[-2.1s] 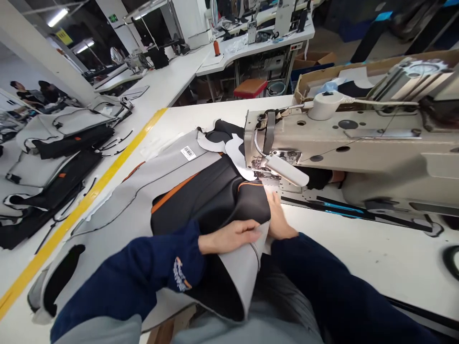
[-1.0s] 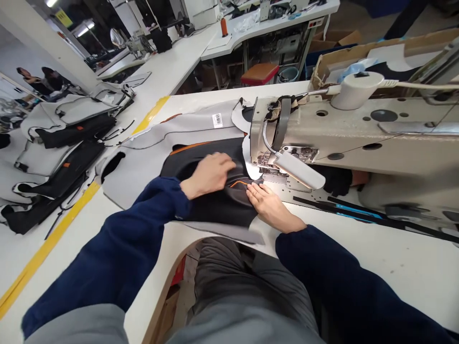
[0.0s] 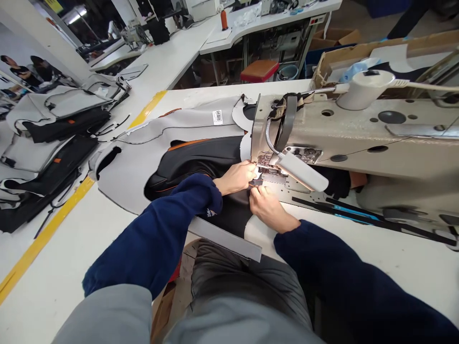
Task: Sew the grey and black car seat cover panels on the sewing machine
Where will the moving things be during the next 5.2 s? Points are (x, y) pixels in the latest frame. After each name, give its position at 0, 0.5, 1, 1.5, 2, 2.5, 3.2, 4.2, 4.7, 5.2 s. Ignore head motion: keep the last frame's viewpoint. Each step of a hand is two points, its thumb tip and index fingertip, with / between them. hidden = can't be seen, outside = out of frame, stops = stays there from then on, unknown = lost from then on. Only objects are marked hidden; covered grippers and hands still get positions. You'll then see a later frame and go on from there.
left hand: (251, 177)/(250, 180) (257, 183)/(252, 185) (257, 181)/(255, 182) (256, 178)/(255, 178) (256, 185)/(255, 183) (251, 177)/(257, 174) (253, 186)/(251, 187) (253, 182)/(253, 183) (246, 189)/(249, 188) (243, 180)/(248, 179)
right hand: (254, 197)/(252, 197) (253, 199)/(249, 192) (251, 198)/(246, 190) (250, 208)/(242, 194) (283, 176)/(287, 172) (274, 186)/(276, 173) (219, 239)/(217, 222) (224, 220)/(224, 220) (234, 218)/(232, 218) (241, 211)/(234, 206)

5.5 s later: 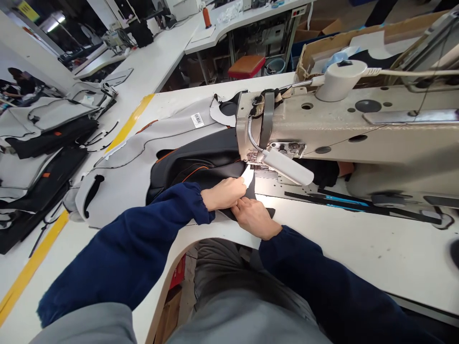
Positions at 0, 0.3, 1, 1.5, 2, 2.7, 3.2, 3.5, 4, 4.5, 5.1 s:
left hand: (234, 192)/(237, 193) (238, 189)/(241, 191) (248, 184)/(247, 184) (238, 183)/(246, 183) (251, 185)/(251, 186) (251, 180)/(251, 181) (251, 175)/(251, 177) (246, 176)/(245, 177) (250, 181)/(248, 180) (249, 177)/(250, 177) (249, 180)/(248, 182)
right hand: (238, 208)/(233, 208) (245, 229)/(230, 228) (252, 209)/(235, 202) (262, 205)/(248, 199) (254, 202)/(247, 196) (238, 214)/(237, 201) (247, 203)/(241, 193) (237, 206)/(235, 193) (232, 205)/(235, 196) (230, 195)/(227, 192) (229, 198)/(225, 193)

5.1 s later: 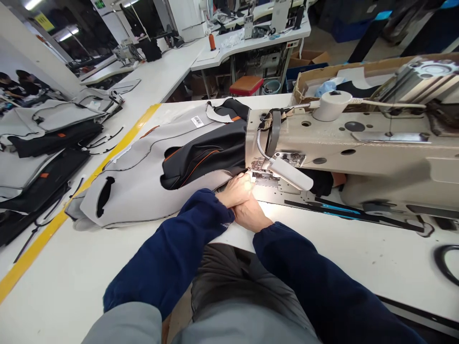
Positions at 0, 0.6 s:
left hand: (251, 187)/(250, 189) (192, 191)/(187, 197)

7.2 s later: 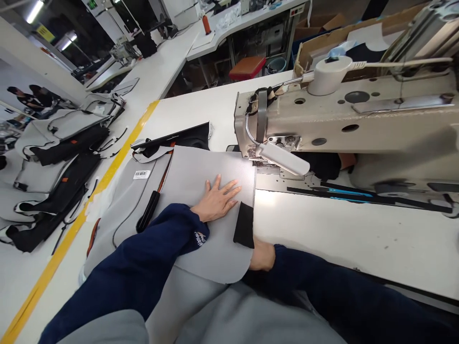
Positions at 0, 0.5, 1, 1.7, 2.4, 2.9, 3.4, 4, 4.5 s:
grey and black car seat cover: (179, 196) (179, 185) (181, 177) (184, 167) (183, 173) (194, 181) (190, 181) (189, 179) (192, 183)
left hand: (235, 201)/(240, 188) (237, 183)/(241, 170) (240, 169)/(243, 158) (244, 181)/(250, 182) (243, 174)/(253, 175) (245, 173)/(252, 173) (238, 197)/(252, 187) (241, 178)/(249, 177) (237, 188)/(239, 186)

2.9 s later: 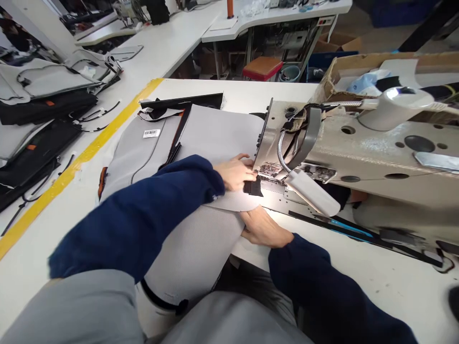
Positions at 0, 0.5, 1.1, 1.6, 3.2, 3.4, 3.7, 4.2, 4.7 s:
grey and black car seat cover: (190, 182) (187, 182) (185, 178) (189, 185) (171, 213) (181, 182) (183, 176) (195, 178) (186, 170)
left hand: (248, 185)/(255, 185) (236, 209)/(252, 201) (243, 188)/(250, 188) (239, 201)/(239, 197) (209, 233)/(212, 234) (205, 234)/(223, 228) (218, 220)/(229, 201) (213, 172)/(220, 164) (231, 192)/(231, 191)

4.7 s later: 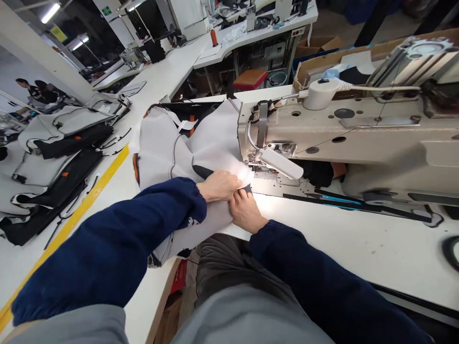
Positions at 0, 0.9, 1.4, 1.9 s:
left hand: (229, 184)/(230, 184) (237, 179)/(238, 182) (245, 177)/(246, 178) (245, 188)/(247, 190)
right hand: (235, 207)/(231, 194) (250, 201)/(244, 194) (253, 193)/(249, 189) (247, 192)/(244, 194)

